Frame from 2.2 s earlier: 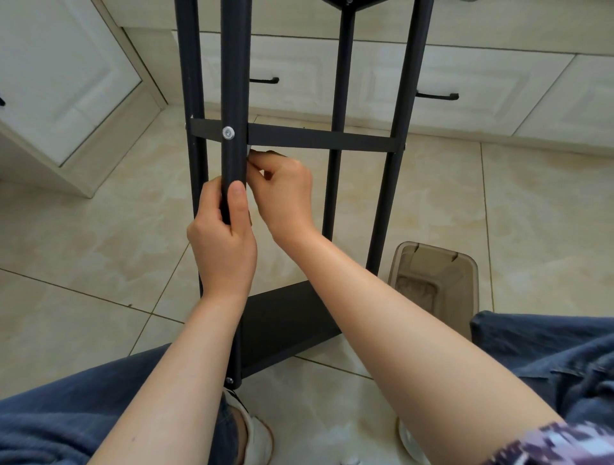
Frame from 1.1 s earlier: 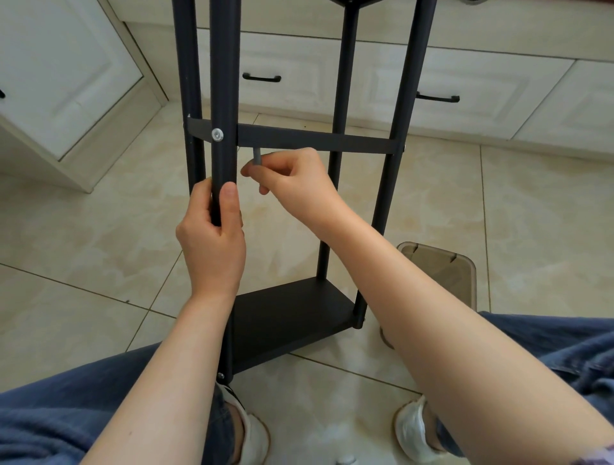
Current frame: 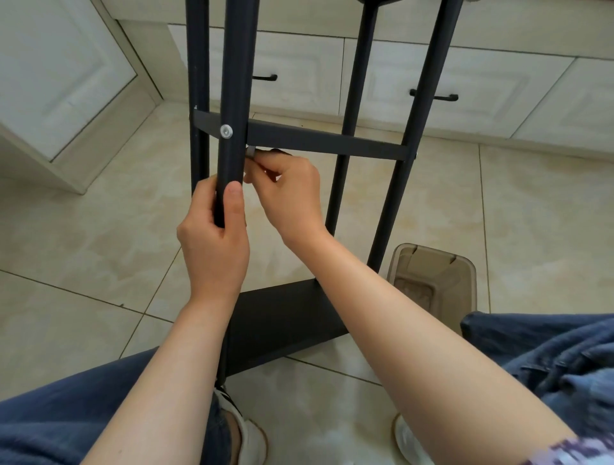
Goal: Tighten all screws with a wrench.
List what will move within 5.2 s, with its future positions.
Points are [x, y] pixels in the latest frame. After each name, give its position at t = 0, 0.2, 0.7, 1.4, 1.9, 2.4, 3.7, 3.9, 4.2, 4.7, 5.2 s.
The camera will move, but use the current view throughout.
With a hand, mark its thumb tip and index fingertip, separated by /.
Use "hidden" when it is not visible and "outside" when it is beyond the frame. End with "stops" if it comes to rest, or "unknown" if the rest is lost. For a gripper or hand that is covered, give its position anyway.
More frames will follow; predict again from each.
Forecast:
black three-tier metal rack: [296, 137] [299, 137] [302, 137] [285, 139] [284, 139] [296, 140] [299, 146] [294, 148] [296, 152] [287, 159] [271, 169]
small silver wrench: [250, 151] [253, 149] [258, 156] [253, 161] [249, 159] [242, 154] [433, 123] [437, 123] [442, 103] [418, 110] [395, 57]
left hand: [229, 181]/[235, 182] [235, 180]/[239, 179] [237, 180]/[243, 179] [219, 184]/[230, 188] [220, 185]/[231, 186] [222, 184]/[232, 185] [237, 201]/[236, 215] [232, 210]/[232, 223] [230, 218]/[230, 225] [191, 213]/[193, 226] [150, 212]/[164, 236]
right hand: [248, 159]/[241, 160] [249, 154]/[243, 158] [254, 168]/[247, 186] [252, 177]/[242, 189] [245, 170]/[240, 180] [241, 162]/[238, 163] [420, 140]/[408, 147] [427, 143]/[421, 143] [424, 124]/[414, 124] [405, 128]/[394, 135] [375, 84]/[360, 92]

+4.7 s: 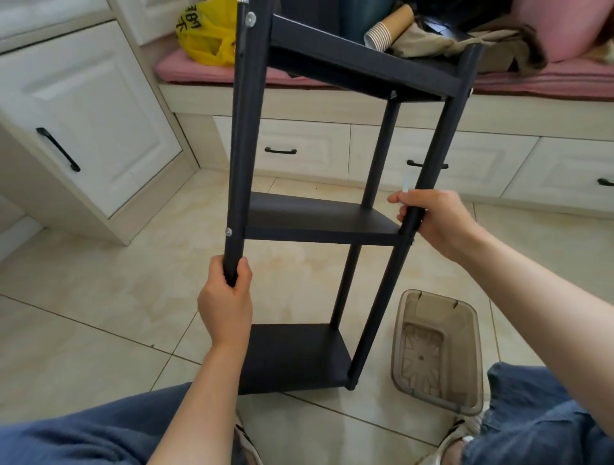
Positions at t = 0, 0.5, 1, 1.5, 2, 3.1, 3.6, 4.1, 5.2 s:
black three-tier metal rack: [312, 220] [301, 227] [310, 235] [318, 229] [329, 221] [341, 214] [341, 214] [337, 213] [344, 212]
small silver wrench: [406, 186] [385, 158] [371, 149] [342, 150] [327, 150] [358, 234] [336, 245] [325, 232] [328, 224]
left hand: [240, 259]/[240, 269] [208, 258]/[215, 277] [226, 260]/[224, 253] [248, 279]/[234, 251] [354, 266]/[358, 270] [316, 255]/[319, 255] [311, 254]/[313, 254] [304, 250]/[308, 247] [308, 249]/[315, 253]
right hand: [398, 198]/[390, 203] [373, 173]/[363, 178] [358, 167]/[346, 174] [332, 168]/[318, 174] [316, 165]/[302, 170] [353, 241]/[350, 244] [336, 255]/[324, 259] [322, 242]/[318, 255] [326, 229]/[319, 240]

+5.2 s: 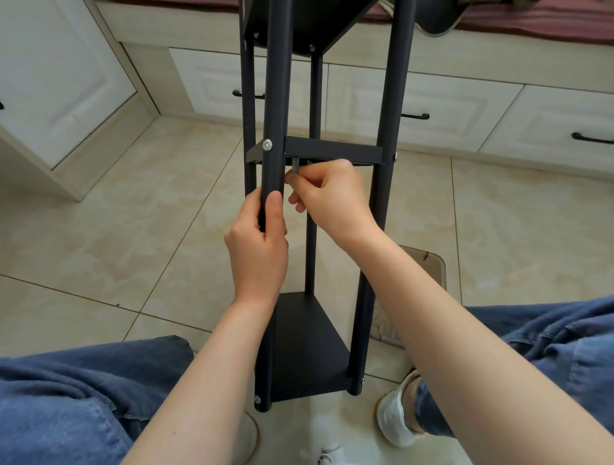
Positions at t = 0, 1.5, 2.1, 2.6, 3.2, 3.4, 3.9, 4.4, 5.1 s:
small silver wrench: [296, 166] [290, 169] [288, 168] [279, 166] [288, 173] [288, 176] [286, 171] [289, 171] [279, 169]
left hand: [270, 191]/[280, 198] [262, 194]/[274, 208] [265, 194]/[277, 209] [260, 198]/[272, 208] [261, 196]/[274, 210] [260, 196]/[273, 212] [259, 197]/[273, 211] [267, 198]/[279, 209] [262, 201]/[274, 208]
right hand: [292, 171]/[285, 184] [287, 180]/[280, 190] [286, 173]/[281, 191] [278, 172]/[272, 188] [288, 182]/[281, 196] [290, 185]/[281, 198] [287, 177]/[280, 192] [289, 176]/[283, 196] [278, 171]/[272, 189]

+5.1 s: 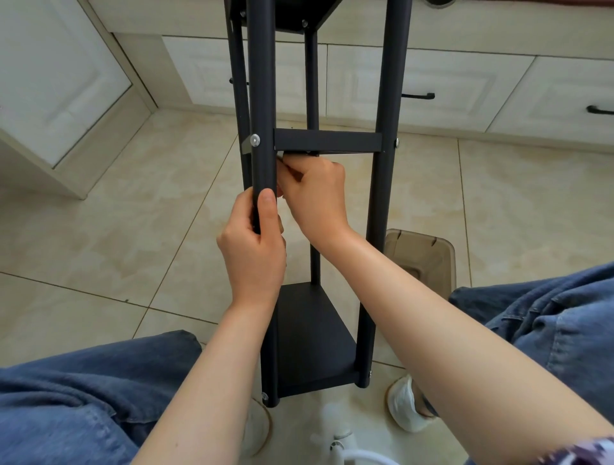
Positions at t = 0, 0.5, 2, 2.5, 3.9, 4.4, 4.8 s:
black three-tier metal rack: [311, 141] [307, 141] [300, 155] [292, 156] [292, 158] [292, 145] [290, 147]
small silver wrench: [279, 156] [297, 170] [362, 73] [335, 65] [318, 88] [316, 181] [297, 184]
left hand: [263, 190]/[276, 197] [264, 192]/[276, 204] [258, 215]/[257, 222] [241, 203]/[243, 215] [282, 217]/[277, 221] [281, 193]/[276, 200] [278, 193]/[276, 197]
right hand: [278, 159]/[273, 178] [295, 181]/[288, 196] [355, 99]/[347, 110] [331, 101]/[317, 111] [313, 110]/[303, 119] [309, 192]/[301, 195] [294, 193]/[282, 201]

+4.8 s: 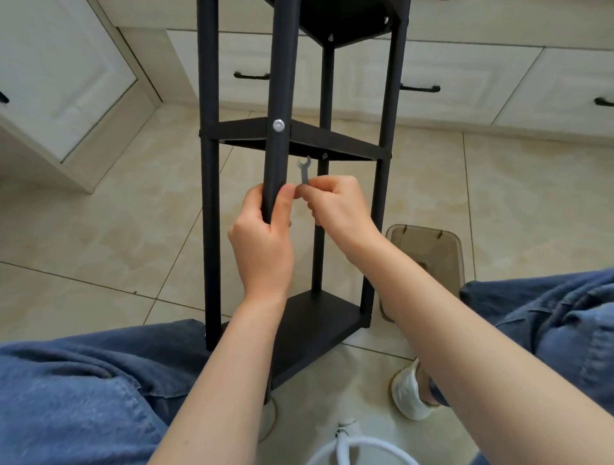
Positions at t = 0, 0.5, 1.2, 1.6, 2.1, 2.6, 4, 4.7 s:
black three-tier metal rack: [299, 137] [300, 138] [297, 138] [293, 139] [293, 139] [284, 139] [295, 139] [297, 140]
small silver wrench: [304, 175] [291, 160] [280, 153] [267, 153] [267, 153] [272, 160] [269, 151] [277, 160]
left hand: [287, 182]/[284, 187] [277, 183]/[277, 190] [266, 185]/[271, 193] [255, 185]/[261, 195] [253, 184]/[261, 197] [248, 186]/[257, 199] [255, 184]/[264, 195] [261, 185]/[270, 199]
right hand: [302, 184]/[290, 192] [288, 173]/[278, 180] [273, 161]/[268, 177] [264, 162]/[258, 178] [267, 162]/[263, 181] [272, 172]/[261, 181] [266, 160]/[258, 174] [275, 173]/[270, 191]

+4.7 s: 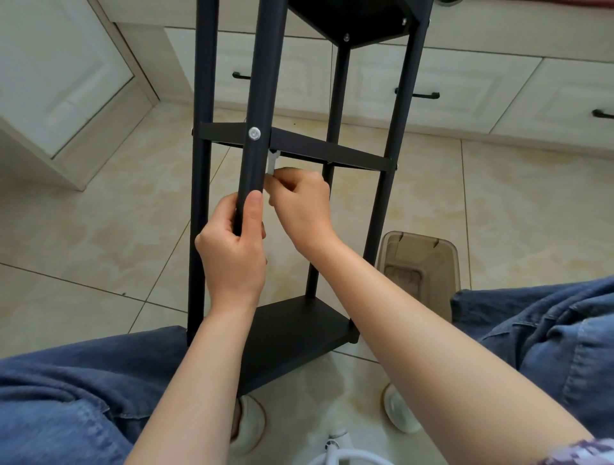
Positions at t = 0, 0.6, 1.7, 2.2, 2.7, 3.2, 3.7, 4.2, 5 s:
black three-tier metal rack: [292, 145] [289, 146] [288, 145] [287, 143] [279, 146] [281, 153] [277, 175] [290, 178] [296, 181]
small silver wrench: [272, 164] [276, 165] [271, 160] [265, 154] [273, 184] [347, 167] [403, 133] [410, 119] [422, 90]
left hand: [253, 190]/[262, 204] [251, 193]/[259, 209] [249, 192]/[259, 204] [246, 193]/[257, 206] [242, 191]/[255, 212] [249, 204]/[261, 222] [240, 251]/[245, 257] [237, 259]/[242, 271] [201, 249]/[213, 270]
right hand: [269, 177]/[263, 196] [275, 177]/[264, 187] [270, 168]/[261, 186] [264, 162]/[254, 177] [273, 198]/[265, 204] [340, 176]/[332, 191] [389, 147]/[387, 149] [393, 133]/[390, 134] [404, 106]/[393, 110]

